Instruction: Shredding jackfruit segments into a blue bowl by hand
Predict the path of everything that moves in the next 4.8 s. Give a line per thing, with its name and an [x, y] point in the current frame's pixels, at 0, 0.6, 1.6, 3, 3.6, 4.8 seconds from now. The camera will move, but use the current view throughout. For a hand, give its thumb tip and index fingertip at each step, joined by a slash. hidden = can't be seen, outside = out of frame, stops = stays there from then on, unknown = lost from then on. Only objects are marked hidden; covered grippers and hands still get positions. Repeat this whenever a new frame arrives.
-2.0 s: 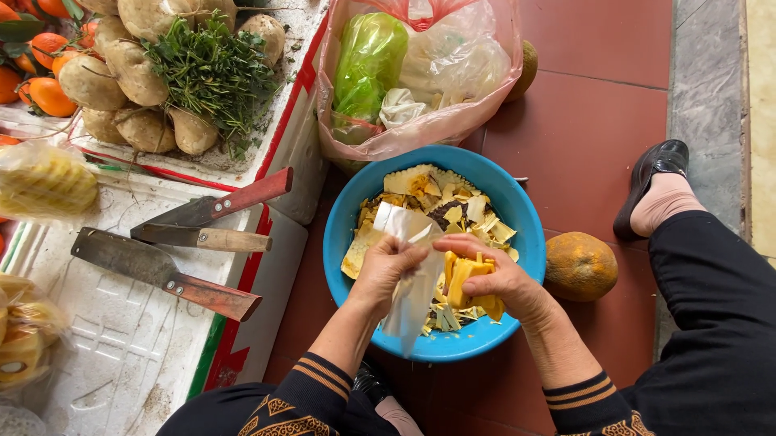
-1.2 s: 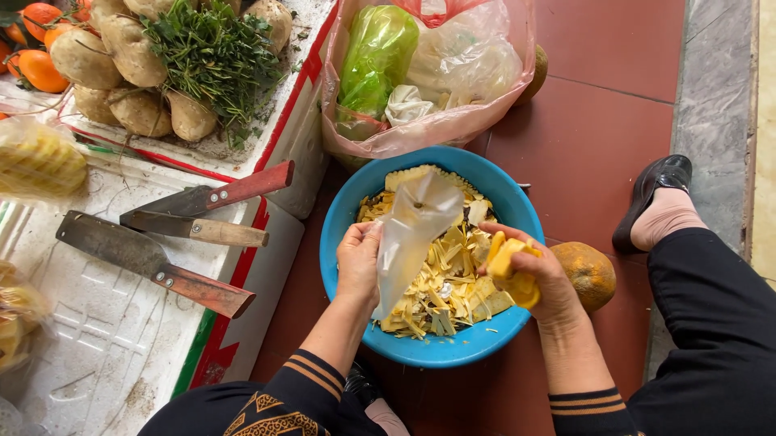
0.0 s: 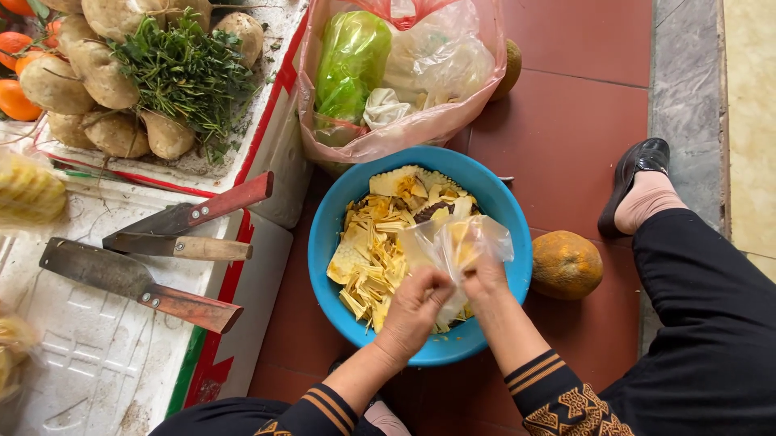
clear plastic bag: [453, 251] [441, 252] [433, 248] [450, 242] [469, 249] [255, 203]
bunch of yellow jackfruit segments: [466, 245] [455, 241] [435, 231] [446, 255] hidden [263, 253]
left hand: [452, 286]/[450, 287] [430, 300]/[426, 300] [434, 248]/[430, 242] [426, 208]/[429, 204] [479, 264]/[480, 233] [278, 235]/[213, 229]
right hand: [480, 229]/[472, 226] [477, 226]/[468, 228] [450, 216]/[441, 221] [487, 232]/[474, 179] [460, 266]/[448, 243] [458, 172]/[448, 157]

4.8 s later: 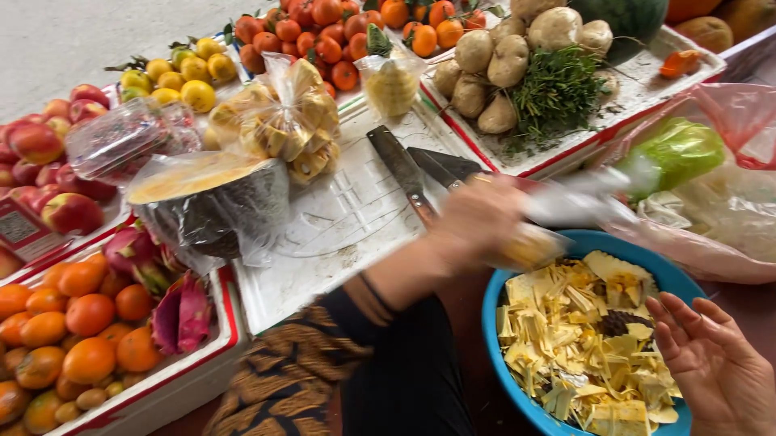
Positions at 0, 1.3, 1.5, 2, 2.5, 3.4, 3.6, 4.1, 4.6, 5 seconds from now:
clear plastic bag: [555, 216] [357, 254] stops
bunch of yellow jackfruit segments: [524, 247] [292, 299] [292, 299] [292, 299] [292, 299] hidden hidden hidden hidden hidden
left hand: [550, 246]/[510, 209] [547, 237]/[545, 207] [544, 274]/[542, 252] [549, 278]/[541, 256] [555, 282]/[549, 263] [557, 289]/[551, 268] [558, 290]/[553, 269] stops
right hand: [707, 323]/[704, 305] [651, 380]/[643, 387] [663, 393]/[662, 390] [619, 384]/[618, 384] [594, 401]/[591, 405] [659, 392]/[665, 387] [656, 429]/[642, 412] [642, 406]/[633, 379] [646, 431]/[639, 425] [678, 419]/[667, 401]

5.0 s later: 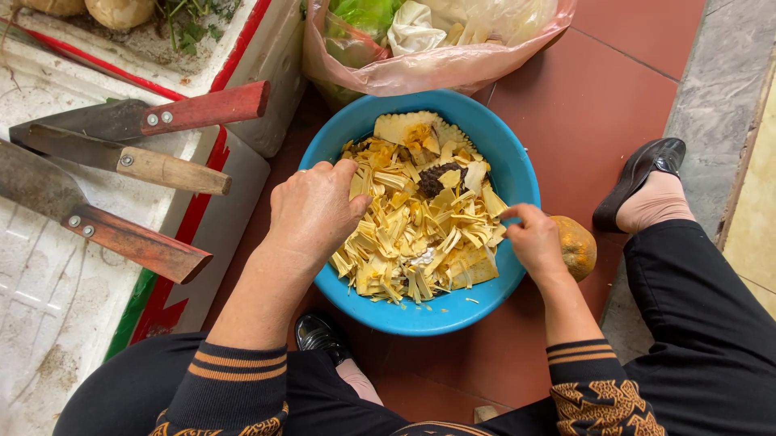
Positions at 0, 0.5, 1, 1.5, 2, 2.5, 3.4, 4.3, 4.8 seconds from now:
pale yellow fibrous jackfruit strip: [495, 208] [499, 212] [485, 218] [446, 215] [438, 225] [432, 221] [439, 220] [444, 220] [446, 216]
left hand: [362, 200]/[349, 171] [368, 204]/[353, 176] [410, 218]/[402, 199] [446, 229]/[436, 215] [425, 230]/[433, 221] [410, 208]/[410, 206] [439, 230]/[428, 222] [434, 223]/[432, 219] [418, 206]/[415, 188]
right hand: [512, 231]/[500, 220] [507, 218]/[506, 194] [497, 216]/[497, 206] [453, 221]/[451, 211] [454, 225]/[455, 218] [468, 240]/[464, 235] [452, 233]/[448, 226] [455, 224]/[461, 221] [482, 213]/[477, 224]

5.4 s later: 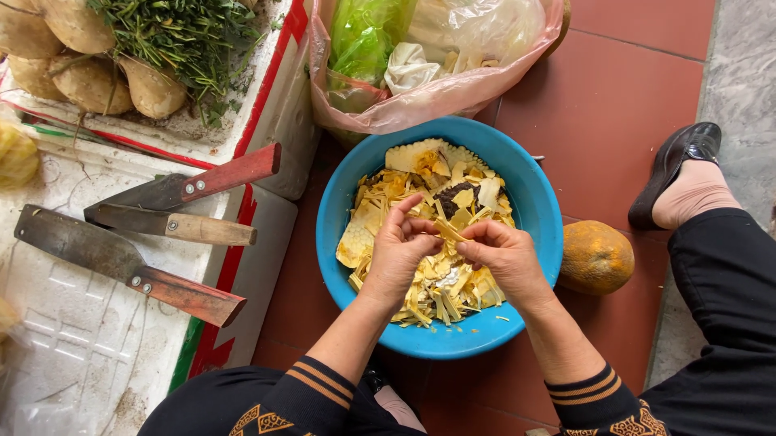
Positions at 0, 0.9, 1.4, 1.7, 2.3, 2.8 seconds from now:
left hand: [435, 238]/[419, 196] [388, 214]/[380, 203] [394, 233]/[372, 209] [396, 243]/[378, 207] [380, 221]/[376, 224] [351, 211]/[342, 197]

